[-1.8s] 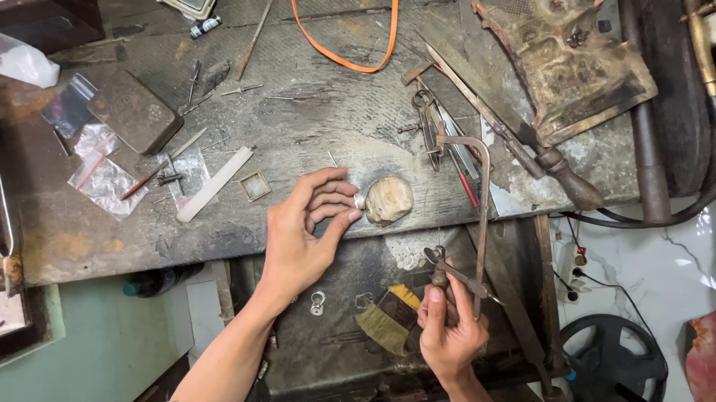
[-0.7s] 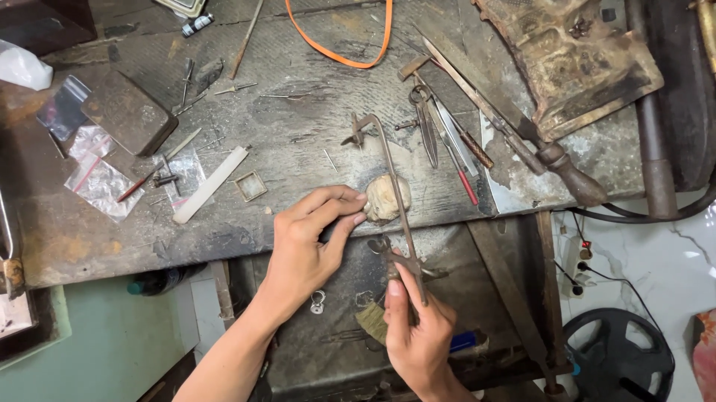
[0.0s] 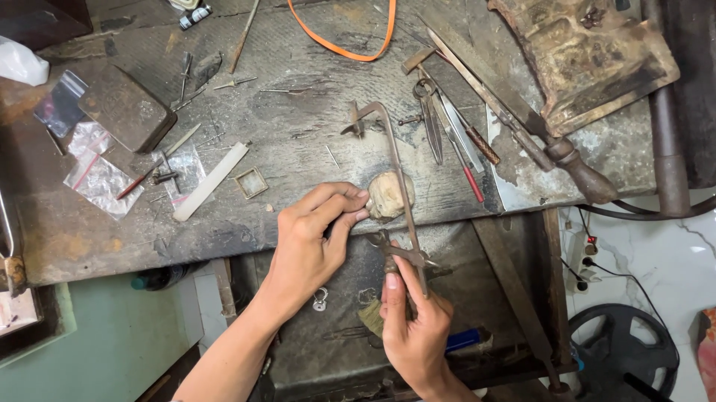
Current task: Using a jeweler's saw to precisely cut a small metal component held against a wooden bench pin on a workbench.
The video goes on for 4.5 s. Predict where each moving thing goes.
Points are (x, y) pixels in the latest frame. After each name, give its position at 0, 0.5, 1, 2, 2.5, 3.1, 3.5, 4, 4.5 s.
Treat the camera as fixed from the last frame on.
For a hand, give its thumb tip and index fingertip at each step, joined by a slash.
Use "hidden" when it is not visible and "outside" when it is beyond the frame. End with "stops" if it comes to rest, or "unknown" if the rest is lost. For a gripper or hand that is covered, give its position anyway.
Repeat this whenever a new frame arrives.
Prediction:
jeweler's saw: (408, 217) (400, 214) (417, 258) (400, 258) (402, 219) (399, 236) (409, 233) (399, 224) (408, 240)
left hand: (361, 206)/(365, 205) (358, 207)/(366, 206) (361, 207)/(361, 211) (358, 207)/(362, 211) (360, 207)/(361, 211) (359, 206)/(356, 217) (360, 207)/(366, 206) (356, 205)/(362, 209) (359, 207)/(360, 213)
right hand: (391, 283)/(391, 259) (386, 281)/(388, 255) (394, 324)/(396, 301) (385, 323)/(388, 299) (386, 284)/(387, 257) (384, 303)/(386, 274) (389, 302)/(392, 277) (383, 292)/(389, 264) (389, 307)/(394, 283)

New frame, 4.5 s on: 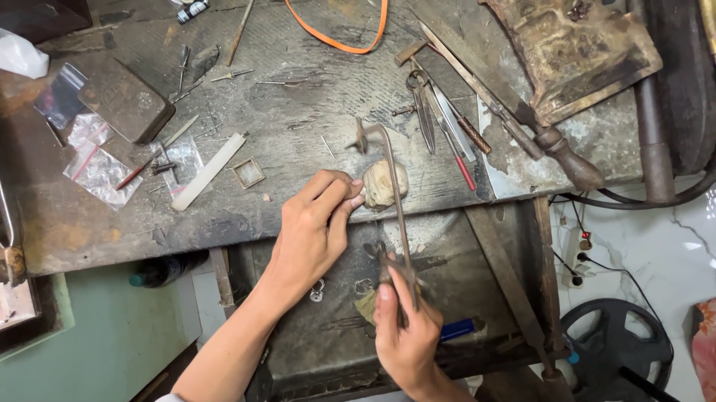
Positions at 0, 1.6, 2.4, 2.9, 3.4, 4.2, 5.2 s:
jeweler's saw: (402, 227) (492, 226) (493, 206) (497, 215) (502, 203) (489, 233) (378, 270)
small silver ring: (362, 192) (350, 194) stops
white wax stick: (209, 172) (209, 172) (209, 172) (209, 172) (209, 172) (207, 168) (298, 255)
left hand: (353, 193)/(355, 199) (339, 206)/(349, 189) outside unknown
right hand: (384, 292)/(389, 269) (445, 282)/(455, 258) (441, 276)/(455, 254) (446, 282)/(453, 266) (447, 283)/(459, 264) (441, 284)/(451, 265) (392, 325)/(397, 305)

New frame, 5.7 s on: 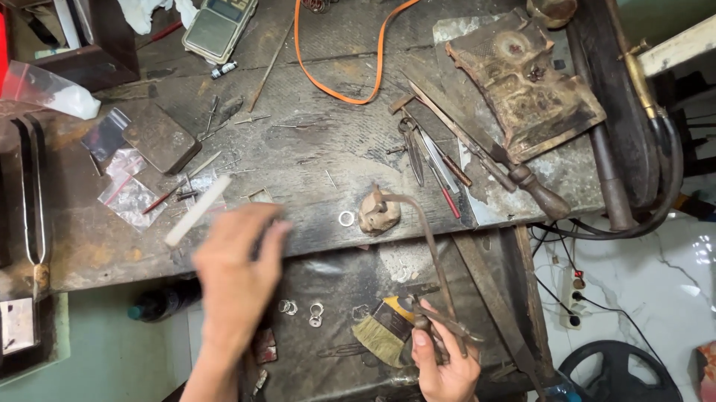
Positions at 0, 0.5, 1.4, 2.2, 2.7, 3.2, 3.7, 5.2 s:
jeweler's saw: (440, 274) (442, 258) (388, 236) (386, 246) (388, 262) (385, 241) (389, 268) (394, 266)
small silver ring: (347, 219) (363, 212) (363, 214) (361, 214) (362, 215) (362, 214) (361, 214) hidden
left hand: (288, 225)/(281, 212) (359, 216)/(363, 205) (352, 215)/(360, 218) stops
right hand: (419, 334)/(425, 309) (419, 329)/(432, 293) (385, 292)/(387, 271) (376, 299)/(381, 277) (380, 310)/(382, 288) (377, 298)/(380, 276) (381, 318)/(383, 296) (382, 318)/(386, 294)

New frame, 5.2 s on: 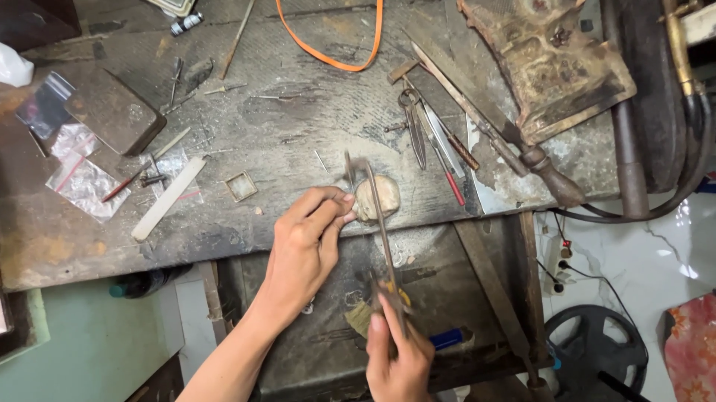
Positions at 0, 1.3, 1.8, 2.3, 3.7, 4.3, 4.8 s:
jeweler's saw: (388, 259) (385, 239) (390, 258) (379, 225) (390, 238) (387, 243) (395, 254)
right hand: (375, 316)/(379, 290) (375, 311)/(379, 284) (380, 320)/(383, 295) (373, 295)/(376, 268) (381, 304)/(384, 279) (382, 312)/(384, 285) (387, 316)/(387, 288)

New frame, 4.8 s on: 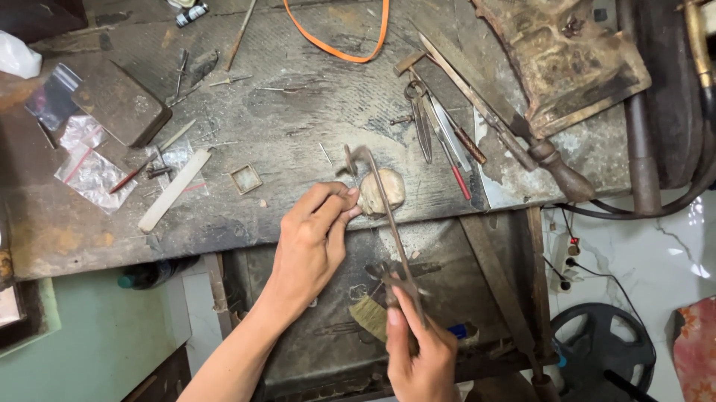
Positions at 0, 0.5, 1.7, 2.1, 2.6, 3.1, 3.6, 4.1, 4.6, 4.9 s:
jeweler's saw: (399, 249) (389, 219) (399, 252) (402, 253) (390, 221) (396, 247) (395, 242) (397, 242) (391, 232) (387, 224)
right hand: (391, 311)/(391, 283) (384, 291)/(386, 264) (391, 316)/(393, 289) (392, 317)/(395, 290) (385, 295)/(386, 270) (386, 308)/(389, 283) (389, 312)/(390, 285) (392, 311)/(394, 283) (388, 304)/(390, 277) (385, 298)/(387, 272)

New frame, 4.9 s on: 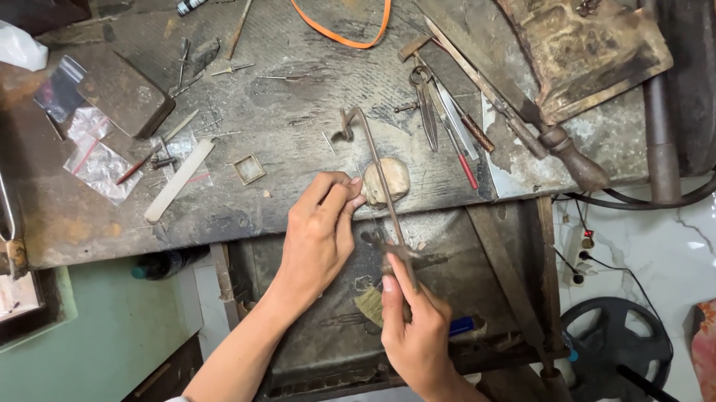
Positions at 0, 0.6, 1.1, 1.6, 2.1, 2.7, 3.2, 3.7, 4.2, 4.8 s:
jeweler's saw: (392, 213) (412, 234) (396, 214) (405, 235) (396, 211) (404, 238) (406, 230) (398, 213) (404, 243) (396, 225)
left hand: (354, 192)/(353, 203) (353, 194)/(355, 201) (355, 194)/(359, 190) (355, 193)/(357, 197) (354, 193)/(356, 198) (354, 193)/(354, 198) (356, 193)/(358, 187) (355, 195)/(360, 189) (356, 193)/(357, 196) (356, 193)/(356, 198)
right hand: (389, 287)/(391, 261) (400, 309)/(403, 285) (389, 283)/(392, 255) (395, 303)/(398, 275) (391, 286)/(391, 257) (394, 303)/(396, 276) (397, 301)/(400, 276) (392, 283)/(394, 255) (394, 304)/(397, 278) (393, 295)/(396, 265)

